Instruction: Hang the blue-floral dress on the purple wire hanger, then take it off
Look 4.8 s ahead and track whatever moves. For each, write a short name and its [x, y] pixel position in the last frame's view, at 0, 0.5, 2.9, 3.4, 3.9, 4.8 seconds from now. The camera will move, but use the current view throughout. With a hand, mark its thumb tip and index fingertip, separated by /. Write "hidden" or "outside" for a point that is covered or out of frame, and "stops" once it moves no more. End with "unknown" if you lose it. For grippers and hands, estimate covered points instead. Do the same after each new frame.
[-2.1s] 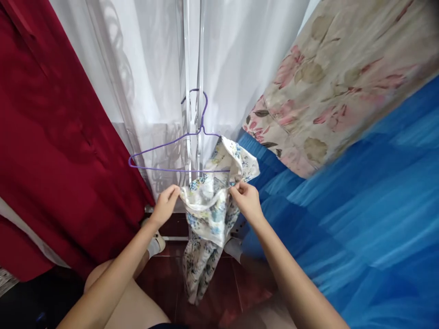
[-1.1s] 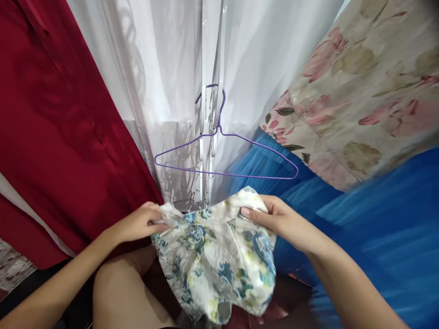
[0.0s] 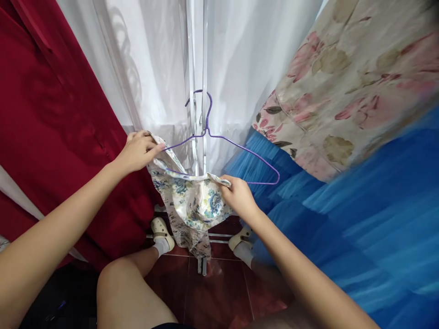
white dress with blue floral print: [192, 201] [201, 211] hidden hidden [177, 206] [183, 202]
purple wire hanger: [207, 146] [209, 145] hidden hidden [187, 144] [187, 144]
left hand: [165, 147]/[155, 157] [177, 162]/[171, 157] unknown
right hand: [223, 185]/[221, 191] [255, 181]/[281, 149] unknown

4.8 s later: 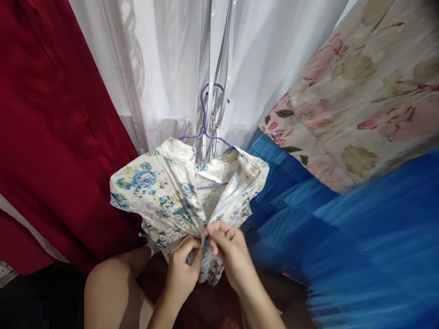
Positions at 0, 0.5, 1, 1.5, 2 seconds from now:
white dress with blue floral print: [189, 206] [189, 208] [193, 212] [188, 198] [218, 239]
left hand: [200, 248]/[201, 258] [190, 221]/[192, 211] [197, 159]/[202, 159] [115, 145]/[113, 148] [204, 200]/[203, 202]
right hand: [207, 221]/[206, 237] [204, 167]/[201, 179] [211, 171]/[210, 185] [200, 197]/[205, 210] [214, 233]/[219, 221]

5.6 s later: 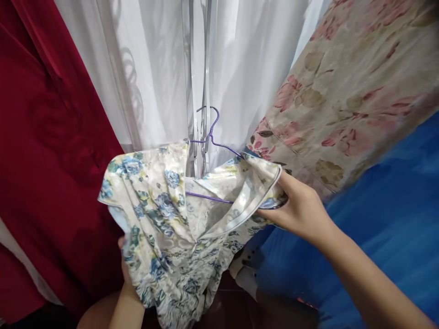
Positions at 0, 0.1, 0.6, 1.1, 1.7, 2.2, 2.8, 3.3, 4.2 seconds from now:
white dress with blue floral print: [182, 233] [182, 234] [197, 230] [209, 227] [209, 221] [205, 222] [197, 216] [245, 226] [214, 277]
purple wire hanger: [209, 151] [206, 164] [210, 168] stops
left hand: [127, 249]/[158, 230] [145, 258]/[165, 241] [188, 266]/[176, 247] [200, 284]/[190, 269] [214, 275]/[219, 282] [201, 237]/[204, 218] [142, 174]/[143, 177] [202, 223]/[201, 229] [170, 254]/[165, 252]
right hand: [260, 204]/[260, 173] [264, 210]/[260, 173] [220, 262]/[214, 278] [214, 276]/[213, 297] [224, 237]/[219, 254] [219, 194]/[217, 206] [214, 217]/[220, 230] [260, 242]/[261, 256] [248, 241]/[248, 241]

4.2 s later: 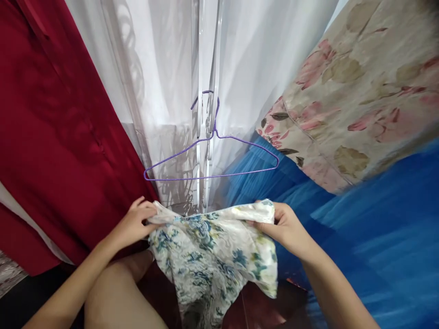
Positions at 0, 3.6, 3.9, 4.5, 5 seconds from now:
white dress with blue floral print: [209, 256] [176, 213] [180, 212] [185, 201] [184, 200]
right hand: [247, 226]/[247, 226] [200, 230]/[200, 241] [204, 239]/[210, 256] [203, 242]/[200, 260] [194, 249]/[197, 265]

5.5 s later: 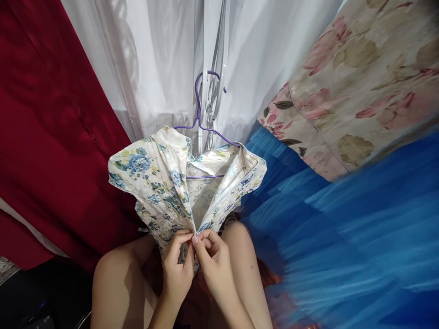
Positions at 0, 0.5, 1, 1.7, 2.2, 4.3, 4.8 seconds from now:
white dress with blue floral print: [187, 192] [191, 192] [188, 195] [189, 195] [187, 188] [212, 206] [206, 207]
left hand: [192, 245]/[195, 239] [196, 247]/[197, 240] [197, 247]/[200, 246] [181, 158]/[184, 158] [103, 155]/[106, 156] [144, 184]/[146, 183] [153, 134]/[154, 120]
right hand: [195, 236]/[197, 246] [204, 232]/[202, 246] [197, 146]/[195, 161] [192, 173]/[198, 185] [187, 219]/[195, 228] unknown

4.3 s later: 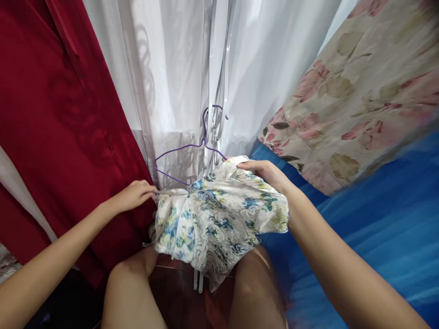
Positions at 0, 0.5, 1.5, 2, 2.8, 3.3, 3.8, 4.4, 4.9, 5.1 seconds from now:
white dress with blue floral print: [216, 218] [211, 217] [136, 266] [193, 219] [203, 215] [202, 215] [221, 200] [218, 211] [213, 204] [212, 201]
purple wire hanger: hidden [201, 152] [128, 186] [238, 155] [222, 153] stops
left hand: [154, 196]/[156, 195] [165, 152]/[167, 140] [173, 154]/[176, 178] unknown

